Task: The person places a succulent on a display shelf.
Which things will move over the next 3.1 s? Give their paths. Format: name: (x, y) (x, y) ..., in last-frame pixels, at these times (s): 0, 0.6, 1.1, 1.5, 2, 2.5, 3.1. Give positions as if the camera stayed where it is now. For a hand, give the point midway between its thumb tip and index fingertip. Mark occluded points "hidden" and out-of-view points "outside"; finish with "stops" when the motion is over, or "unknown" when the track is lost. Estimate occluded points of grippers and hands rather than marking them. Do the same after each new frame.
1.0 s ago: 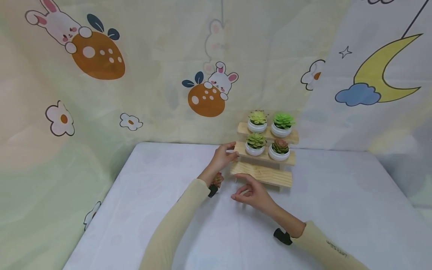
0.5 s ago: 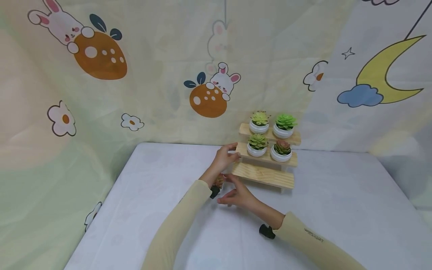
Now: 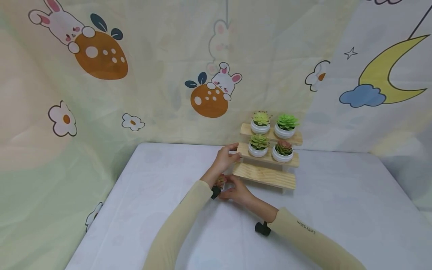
pink succulent in white square pot: (221, 182) (222, 183) (226, 186) (233, 189) (240, 191) (252, 183) (268, 171)
right hand: (222, 188) (223, 188) (228, 189) (237, 192) (244, 195) (256, 187) (271, 174)

